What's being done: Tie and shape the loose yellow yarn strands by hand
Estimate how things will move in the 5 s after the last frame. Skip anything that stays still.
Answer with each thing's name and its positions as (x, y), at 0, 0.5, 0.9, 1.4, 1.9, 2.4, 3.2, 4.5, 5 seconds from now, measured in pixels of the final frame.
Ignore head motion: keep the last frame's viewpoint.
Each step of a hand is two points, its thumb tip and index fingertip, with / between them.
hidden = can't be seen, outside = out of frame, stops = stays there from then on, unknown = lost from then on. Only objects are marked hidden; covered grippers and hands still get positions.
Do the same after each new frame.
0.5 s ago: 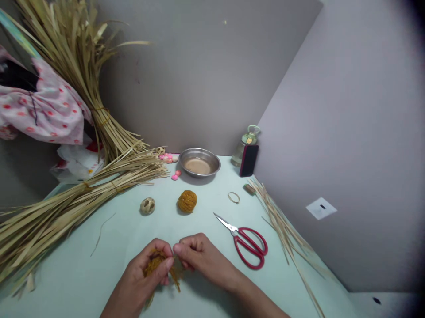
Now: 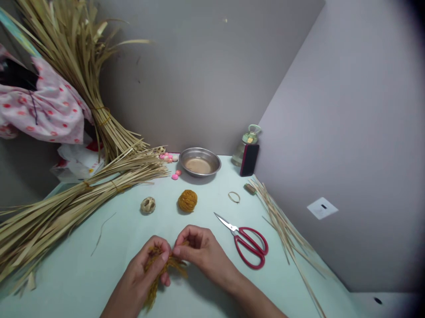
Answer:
left hand: (168, 247)/(169, 261) (171, 253)/(169, 263) (166, 246)/(165, 259) (162, 240)/(164, 251) (167, 247)/(167, 259) (171, 250)/(171, 263) (171, 250)/(169, 263) (170, 248)/(170, 268) (171, 249)/(171, 263)
right hand: (170, 252)/(178, 250) (168, 262)/(174, 247) (172, 264)/(174, 248) (169, 259)/(171, 245) (174, 240)/(178, 246) (169, 249)/(175, 252) (167, 257)/(171, 243) (169, 263)/(172, 246) (170, 260)/(175, 244)

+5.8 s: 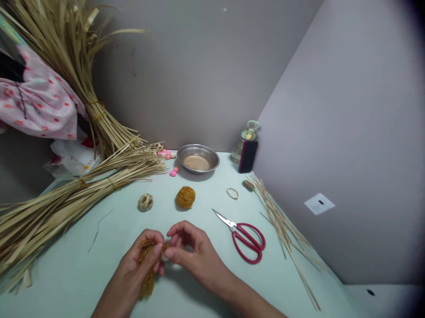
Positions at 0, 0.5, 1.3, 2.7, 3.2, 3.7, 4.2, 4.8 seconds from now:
bundle of loose yellow yarn strands: (150, 265) (155, 264) (155, 267) (156, 269) (156, 267) (156, 268) (154, 266) (155, 276)
left hand: (161, 240)/(163, 248) (164, 241)/(165, 250) (166, 239)/(166, 247) (169, 243)/(166, 254) (169, 243)/(168, 253) (171, 246)/(166, 258) (170, 246)/(168, 256) (169, 261)/(163, 266)
right hand: (165, 249)/(168, 241) (169, 247)/(172, 236) (174, 233)/(175, 237) (184, 218)/(183, 227) (168, 244)/(173, 253) (169, 253)/(171, 254) (169, 256)/(171, 253) (166, 265)/(166, 262)

